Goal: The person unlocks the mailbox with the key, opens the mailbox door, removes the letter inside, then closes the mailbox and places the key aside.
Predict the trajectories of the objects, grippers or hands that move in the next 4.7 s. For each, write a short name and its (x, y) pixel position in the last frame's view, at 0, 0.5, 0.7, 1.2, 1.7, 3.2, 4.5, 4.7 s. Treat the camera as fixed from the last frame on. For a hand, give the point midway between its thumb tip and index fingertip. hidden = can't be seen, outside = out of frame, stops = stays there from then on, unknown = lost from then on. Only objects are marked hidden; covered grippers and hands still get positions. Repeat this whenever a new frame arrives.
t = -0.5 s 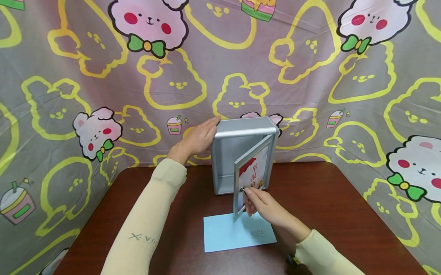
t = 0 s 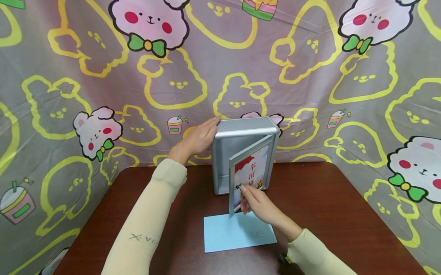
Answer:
silver-framed mailbox door with red characters: (251, 175) (249, 172) (248, 171) (247, 169) (245, 167) stops
small key with black head: (239, 187) (236, 184) (234, 183) (231, 179) (229, 176) (226, 171) stops
right hand: (241, 196) (237, 194) (236, 193) (232, 189) (230, 186) (226, 179) stops

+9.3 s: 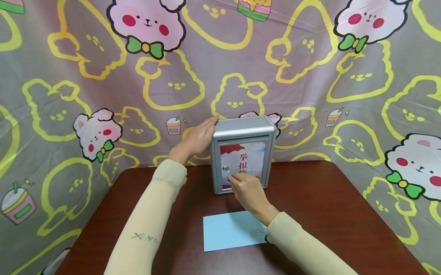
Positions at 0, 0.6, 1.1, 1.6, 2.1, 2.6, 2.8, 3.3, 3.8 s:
small key with black head: (229, 175) (240, 180) (254, 189) (268, 201) (272, 208) (274, 211) stops
right hand: (228, 180) (239, 185) (255, 194) (268, 205) (274, 211) (278, 216) stops

